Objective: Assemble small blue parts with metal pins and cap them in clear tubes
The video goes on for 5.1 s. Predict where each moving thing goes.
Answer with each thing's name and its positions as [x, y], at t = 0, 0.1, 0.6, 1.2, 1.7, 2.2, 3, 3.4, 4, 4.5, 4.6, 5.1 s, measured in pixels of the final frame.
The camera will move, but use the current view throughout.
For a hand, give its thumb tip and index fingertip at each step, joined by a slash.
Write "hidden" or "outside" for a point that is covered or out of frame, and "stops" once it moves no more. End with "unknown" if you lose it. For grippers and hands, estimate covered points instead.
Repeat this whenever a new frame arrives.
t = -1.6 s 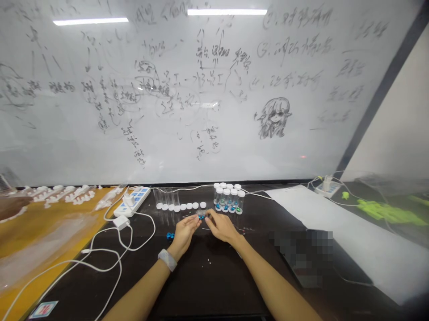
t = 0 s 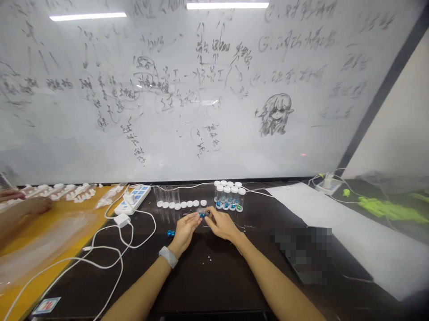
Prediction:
small blue part: [202, 215] [202, 216] [202, 216] [202, 216] [203, 216] [204, 218] [205, 222] [208, 220] [210, 205] [197, 213] [196, 213] [194, 216]
clear plastic tube: [176, 195] [176, 195] [176, 195] [176, 195] [176, 195] [176, 195] [177, 196] [187, 207] [200, 212] stops
left hand: [200, 217]/[199, 214] [200, 217]/[199, 214] [200, 217]/[198, 214] [202, 218]/[200, 214] [202, 218]/[201, 215] [206, 228]/[206, 222] [182, 196]/[180, 198] [190, 209]/[187, 197] [199, 219]/[198, 211] stops
right hand: [207, 218]/[205, 214] [207, 218]/[205, 215] [207, 217]/[205, 215] [206, 219]/[203, 215] [205, 219]/[203, 218] [202, 220]/[200, 219] [206, 216]/[205, 217] [209, 214]/[209, 214] [220, 200]/[220, 197] [210, 209]/[204, 207] [211, 211]/[203, 208] [207, 216]/[200, 211]

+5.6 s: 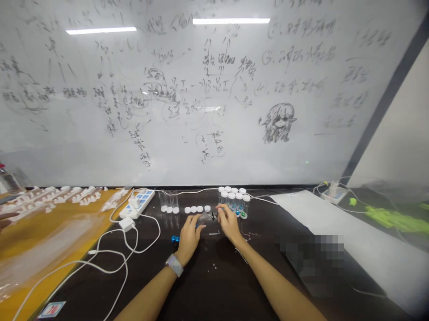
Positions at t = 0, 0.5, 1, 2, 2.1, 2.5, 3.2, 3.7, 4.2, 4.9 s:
small blue part: [196, 223] [195, 225] [195, 226] [199, 228] [198, 227] [195, 227] hidden hidden hidden [223, 216]
clear plastic tube: [204, 219] [199, 219] [198, 218] [204, 223] [203, 221] [201, 221] [207, 222] [206, 222] [205, 222] [225, 209]
white tube cap: [207, 208] [206, 210] [206, 218] hidden hidden hidden [212, 213] [207, 212] [205, 214] [226, 199]
short white stick: [214, 234] [214, 234] [212, 233] [213, 216] hidden hidden hidden hidden hidden hidden
left hand: [203, 224]/[203, 215] [200, 223]/[200, 214] [201, 222]/[199, 214] [207, 226]/[205, 217] [205, 224]/[203, 216] [202, 223]/[200, 215] [211, 230]/[209, 217] [210, 230]/[209, 217] [207, 229]/[209, 220] [205, 228]/[206, 228]
right hand: [219, 209]/[214, 208] [206, 211]/[206, 212] [213, 231]/[213, 230] [218, 212]/[215, 207] [218, 212]/[214, 207] [208, 225]/[208, 226] [215, 216]/[208, 209] [209, 216]/[203, 208] [205, 225]/[202, 210] [224, 208]/[227, 195]

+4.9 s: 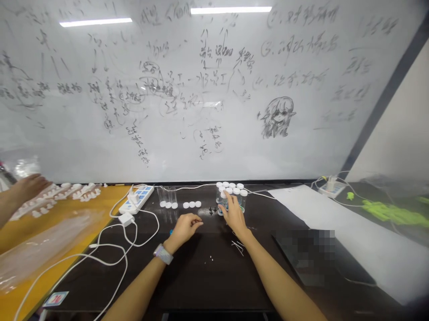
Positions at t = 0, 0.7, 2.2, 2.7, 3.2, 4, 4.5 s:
thin metal pin: hidden hidden [232, 226] [233, 224] [232, 216] [229, 221] [226, 215]
left hand: [203, 223]/[204, 223] [178, 233]/[182, 233] [210, 230]/[207, 226] [213, 234]/[210, 230] stops
right hand: [222, 204]/[224, 191] [230, 198]/[228, 193] [230, 220]/[231, 222] [229, 215]/[229, 219] [229, 209]/[229, 211] [231, 218]/[231, 219] [226, 214]/[226, 216]

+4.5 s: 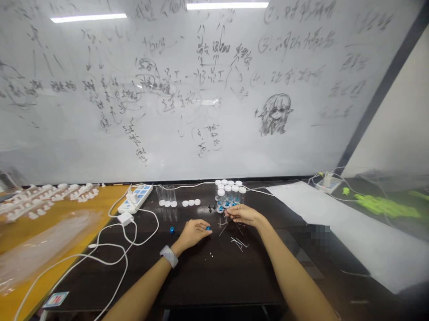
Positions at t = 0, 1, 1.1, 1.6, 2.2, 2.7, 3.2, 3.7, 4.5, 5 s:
small blue part: [208, 228] [208, 227] [208, 227] [208, 225] [208, 226] [206, 222] [205, 221] stops
thin metal pin: [225, 212] [214, 221] [214, 222] [210, 218] [209, 220] hidden hidden hidden hidden hidden
tiny white bead: [210, 253] [210, 253] [210, 253] [210, 253] [210, 253] [210, 253] [212, 252] [206, 218] hidden hidden
left hand: [213, 232]/[210, 228] [212, 231]/[211, 227] [212, 231]/[211, 226] [211, 229]/[210, 223] [212, 230]/[211, 224] [210, 226]/[208, 221] [209, 226]/[207, 220] [208, 224]/[206, 219] stops
right hand: [225, 211]/[225, 213] [219, 220]/[219, 224] [220, 220]/[220, 225] [211, 215]/[211, 216] [209, 214]/[207, 215] [213, 248]/[210, 249] [215, 253]/[213, 256] [208, 217]/[206, 219] [205, 218]/[204, 222] [206, 218]/[204, 222]

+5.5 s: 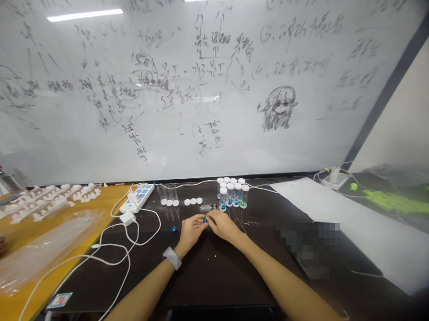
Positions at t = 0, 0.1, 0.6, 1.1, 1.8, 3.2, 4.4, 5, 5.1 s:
thin metal rod: hidden hidden [225, 235] [231, 237] [209, 213] hidden hidden hidden hidden
right hand: [208, 218]/[207, 222] [207, 219]/[206, 222] [230, 234]/[227, 232] [236, 240]/[235, 240] [213, 213]/[209, 213] [210, 217]/[209, 219] stops

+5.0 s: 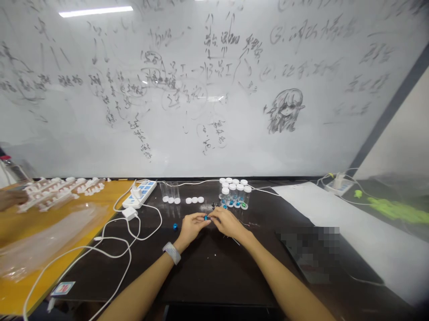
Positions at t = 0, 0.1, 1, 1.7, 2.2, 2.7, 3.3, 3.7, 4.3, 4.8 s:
left hand: [210, 222]/[207, 216] [210, 222]/[207, 216] [211, 222]/[207, 216] [208, 220]/[205, 215] [209, 220]/[205, 216] [208, 221]/[205, 216] [207, 216]/[203, 214] stops
right hand: [213, 218]/[208, 218] [213, 216]/[210, 218] [211, 216]/[211, 219] [211, 217]/[210, 217] [212, 214]/[211, 218] [211, 215]/[211, 219] [215, 212]/[213, 206] [216, 211]/[214, 210] [210, 211]/[207, 209] [208, 215]/[210, 208]

